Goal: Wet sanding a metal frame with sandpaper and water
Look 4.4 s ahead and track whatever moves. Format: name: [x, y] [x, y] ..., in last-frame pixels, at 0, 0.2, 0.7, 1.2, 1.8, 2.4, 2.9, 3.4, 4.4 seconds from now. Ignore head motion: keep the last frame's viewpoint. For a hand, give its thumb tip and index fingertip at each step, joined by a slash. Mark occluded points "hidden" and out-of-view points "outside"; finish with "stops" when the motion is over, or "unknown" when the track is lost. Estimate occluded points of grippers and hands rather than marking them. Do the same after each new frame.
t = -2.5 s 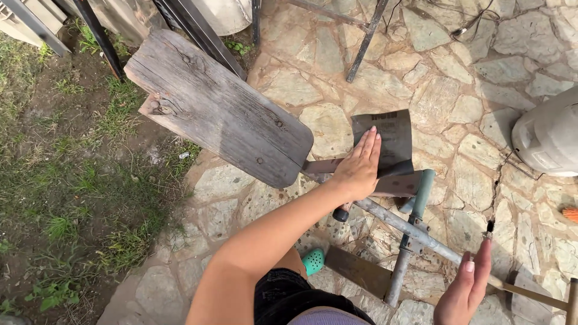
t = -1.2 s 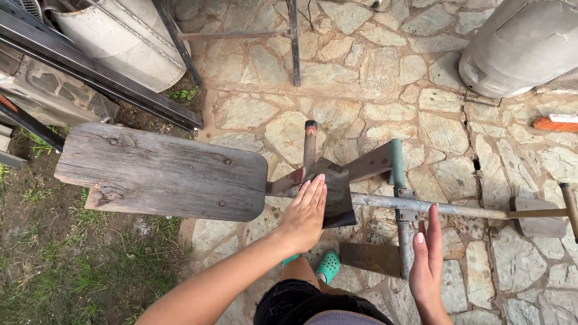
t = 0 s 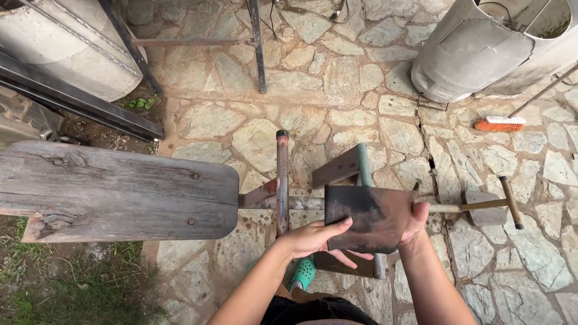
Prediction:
dark sandpaper sheet: [368, 218] [370, 226] [296, 184] [294, 220] [295, 205] [299, 181] [283, 190] [288, 164] [284, 165]
left hand: [349, 221]/[372, 239] [357, 218]/[369, 240] [281, 216]/[269, 179] [288, 204]/[301, 187] [284, 203]/[299, 186] [285, 205]/[294, 187] [293, 204]/[295, 184] [290, 202]/[291, 180] [298, 201]/[298, 176]
right hand: [427, 205]/[367, 188] [407, 252]/[373, 214] [292, 220]/[292, 173] [274, 248]/[284, 209] [272, 234]/[287, 194] [277, 214]/[289, 175] [267, 228]/[273, 190] [287, 204]/[283, 168] [289, 185]/[306, 176]

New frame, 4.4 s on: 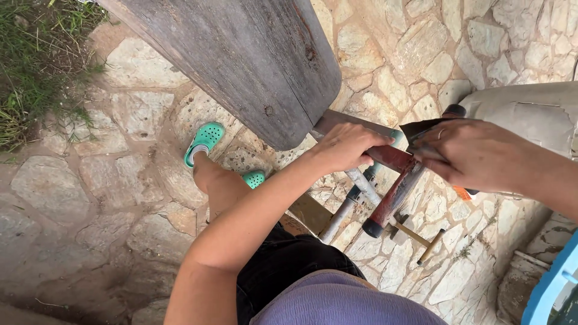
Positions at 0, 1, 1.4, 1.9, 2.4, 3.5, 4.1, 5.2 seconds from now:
dark sandpaper sheet: [428, 138] [438, 164] [447, 165] [452, 147] [413, 141] [362, 214] [386, 218] [410, 169]
left hand: [371, 163]/[395, 142] [364, 168]/[382, 153] [363, 167]/[385, 148] [357, 164]/[373, 148] [363, 160]/[382, 142] [358, 174]/[376, 158] [364, 164]/[354, 132] [424, 183]/[406, 191]
right hand: [417, 165]/[437, 169] [405, 174]/[413, 149] [410, 170]/[427, 142] [426, 102]/[453, 123] [430, 95]/[414, 117] [412, 212]/[375, 200] [431, 208]/[405, 199] [495, 213]/[490, 189]

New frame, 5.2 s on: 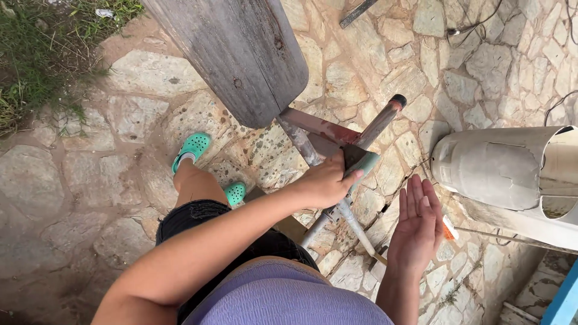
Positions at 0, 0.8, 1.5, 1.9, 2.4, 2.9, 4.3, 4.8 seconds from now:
dark sandpaper sheet: [353, 161] [332, 170] [329, 181] [324, 174] [333, 172] [331, 173] [327, 172] [318, 183]
left hand: [362, 170]/[352, 185] [355, 173]/[356, 155] [355, 213]/[349, 167] [354, 206]/[350, 163] [350, 193]/[347, 158] [348, 160]/[348, 177] [359, 209]/[353, 153] [348, 220]/[349, 173]
right hand: [426, 203]/[426, 184] [459, 233]/[458, 210] [440, 222]/[442, 201] [425, 220]/[428, 195] [428, 157]/[441, 140] [381, 75]/[418, 64] [366, 77]/[411, 65] [366, 82]/[409, 67]

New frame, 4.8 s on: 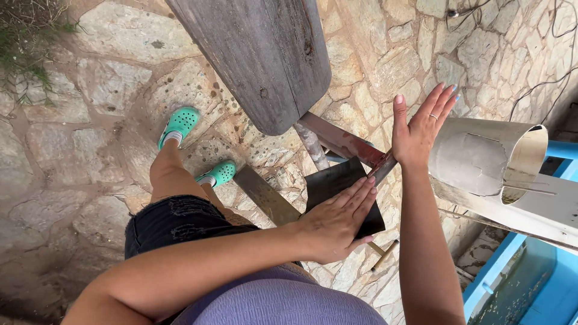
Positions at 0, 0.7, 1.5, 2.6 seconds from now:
dark sandpaper sheet: [343, 199] [324, 223] [385, 246] [434, 215]
left hand: [373, 240]/[375, 192] [357, 255]/[352, 211] [381, 221]/[395, 228] [449, 211]/[443, 171]
right hand: [398, 96]/[442, 84] [406, 100]/[448, 91] [443, 239]/[415, 215] [448, 238]/[448, 199]

